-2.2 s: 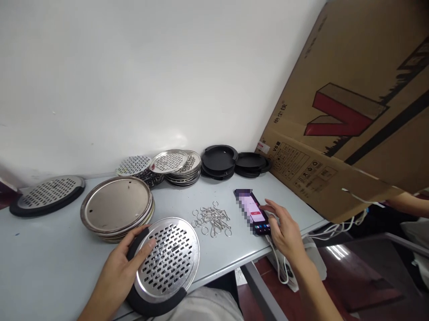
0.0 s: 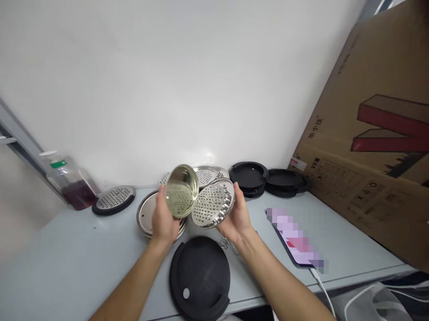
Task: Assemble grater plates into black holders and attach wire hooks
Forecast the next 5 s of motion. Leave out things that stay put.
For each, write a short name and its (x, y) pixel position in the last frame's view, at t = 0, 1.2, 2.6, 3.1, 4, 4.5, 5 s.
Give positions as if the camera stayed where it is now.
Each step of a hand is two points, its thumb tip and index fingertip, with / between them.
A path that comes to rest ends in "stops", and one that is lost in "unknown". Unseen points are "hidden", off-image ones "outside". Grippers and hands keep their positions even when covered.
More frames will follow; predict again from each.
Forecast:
black plastic holder: (200, 277) (200, 277) (200, 277) (198, 279) (184, 235) (182, 263) (202, 283)
perforated steel lid: (213, 202) (214, 198) (209, 174) stops
wire hook: hidden hidden hidden hidden (222, 236) (220, 247) (223, 244)
right hand: (234, 183)/(211, 185) (236, 180)/(215, 182) (217, 181)/(217, 180) (233, 245)/(216, 237) (226, 250)/(219, 233) (227, 259)/(218, 241) (231, 250)/(223, 245)

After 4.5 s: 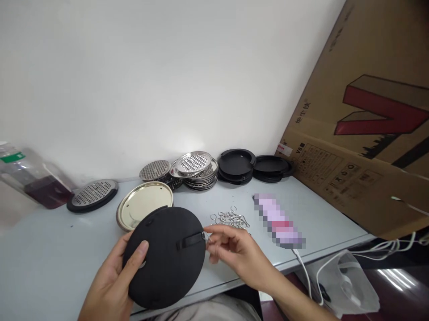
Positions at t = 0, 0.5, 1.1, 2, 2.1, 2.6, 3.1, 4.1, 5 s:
black plastic holder: (164, 257) (187, 273) (193, 283) (197, 282) (199, 287) (201, 250) stops
wire hook: (205, 236) (209, 232) (205, 236) (202, 233) (195, 236) (219, 213) (184, 199) (186, 205) (202, 189)
left hand: (148, 240)/(146, 222) (170, 267)/(170, 244) (204, 249)/(206, 243) (205, 247)/(205, 245) (205, 245)/(206, 242) (198, 219)/(199, 210) (190, 202)/(192, 205) (185, 204)/(188, 206) (189, 210)/(193, 203)
right hand: (213, 247)/(204, 230) (218, 237)/(209, 233) (215, 241)/(208, 240) (205, 234)/(198, 236) (203, 233)/(195, 235) (224, 208)/(221, 206) (188, 199)/(181, 197) (191, 207)/(183, 204) (210, 192)/(203, 190)

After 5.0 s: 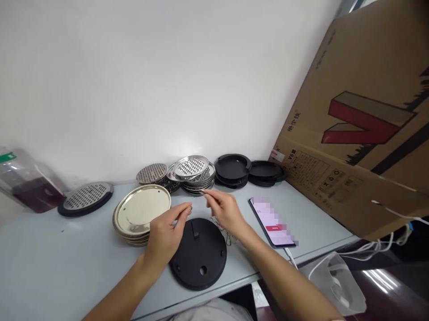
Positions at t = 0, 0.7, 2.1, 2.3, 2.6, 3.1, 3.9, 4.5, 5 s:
black plastic holder: (197, 253) (199, 254) hidden (265, 164) stops
wire hook: (201, 192) (224, 222) hidden hidden hidden hidden hidden hidden hidden
black plastic holder: (85, 205) (85, 205) hidden hidden hidden (108, 255) (186, 270) stops
perforated steel lid: (86, 196) (86, 196) hidden hidden hidden (116, 243) (218, 208) (209, 198) (217, 192)
silver tray with printed underside: hidden hidden hidden hidden hidden hidden (213, 218) (197, 199) (197, 203)
left hand: (188, 212)/(192, 206) (200, 299)/(207, 236) unknown
right hand: (209, 195)/(202, 193) (235, 227)/(224, 221) unknown

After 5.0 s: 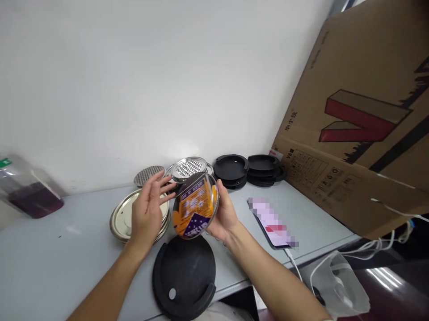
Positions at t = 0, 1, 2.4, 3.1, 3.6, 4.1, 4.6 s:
perforated steel lid: (214, 194) (206, 195) (189, 168) (194, 166) stops
silver tray with printed underside: (195, 206) (161, 185) (141, 214) stops
small spiked metal disc: hidden (162, 185) (142, 213) stops
left hand: (159, 187)/(166, 172) (144, 182)/(159, 178) (154, 177)/(145, 172) (160, 177)/(151, 168) (143, 200)/(142, 196) (142, 238)/(133, 189) (115, 205)/(118, 204)
right hand: (217, 179)/(192, 184) (229, 174)/(201, 177) (174, 187)/(175, 175) (204, 178)/(195, 173) (191, 202)/(185, 201) (152, 199)/(151, 198) (165, 192)/(161, 192)

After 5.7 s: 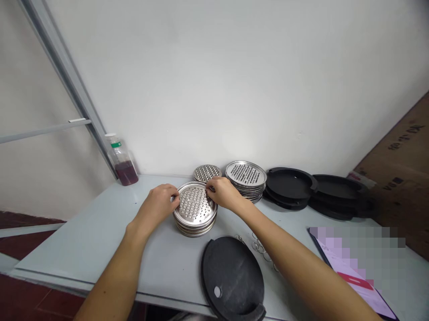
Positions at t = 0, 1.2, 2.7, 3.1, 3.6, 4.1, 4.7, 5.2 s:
black plastic holder: (233, 280) (233, 280) (233, 280) (233, 280) (233, 280) (233, 280) (233, 280) (236, 252)
small spiked metal disc: (194, 203) (194, 203) (194, 203) (196, 202) (198, 200) (208, 171) stops
left hand: (178, 196)/(182, 200) (198, 208)/(194, 185) (201, 212)/(196, 188) (201, 212)/(196, 188) (202, 223)/(191, 180) (199, 209)/(192, 182) (231, 290)/(236, 261) (246, 251)/(254, 228)
right hand: (209, 189)/(205, 191) (211, 195)/(210, 194) (211, 193)/(207, 192) (208, 189)/(207, 193) (206, 184)/(208, 184) (216, 150)/(219, 150) (248, 232)/(238, 230) (307, 254)/(254, 259)

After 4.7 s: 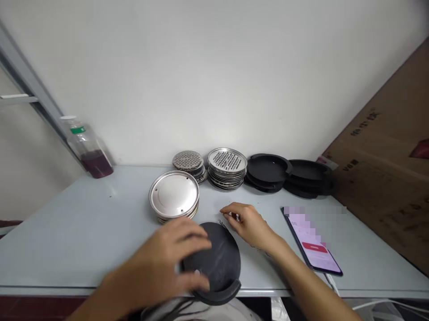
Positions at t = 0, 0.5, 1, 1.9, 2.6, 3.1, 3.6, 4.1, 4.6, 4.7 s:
black plastic holder: (210, 262) (212, 238) (189, 239) (219, 260) (222, 255) (224, 255) (222, 264) (222, 259) (220, 259) (218, 257)
wire hook: hidden (253, 274) (241, 229) (235, 222) (227, 215) (227, 215) (230, 223) (229, 218) stops
left hand: (208, 273)/(214, 245) (221, 236)/(229, 212) (192, 206)/(181, 187) (226, 234)/(228, 205) (229, 230)/(231, 211) (230, 231)/(227, 214) (231, 241)/(231, 225) (231, 235)/(227, 222) stops
right hand: (228, 216)/(219, 216) (278, 232)/(230, 242) (250, 235)/(243, 220) (244, 227)/(234, 219) (237, 222)/(229, 220) (235, 220)/(226, 216) (240, 228)/(234, 228) (236, 222)/(228, 217) (231, 219)/(230, 219) (231, 218)/(230, 218)

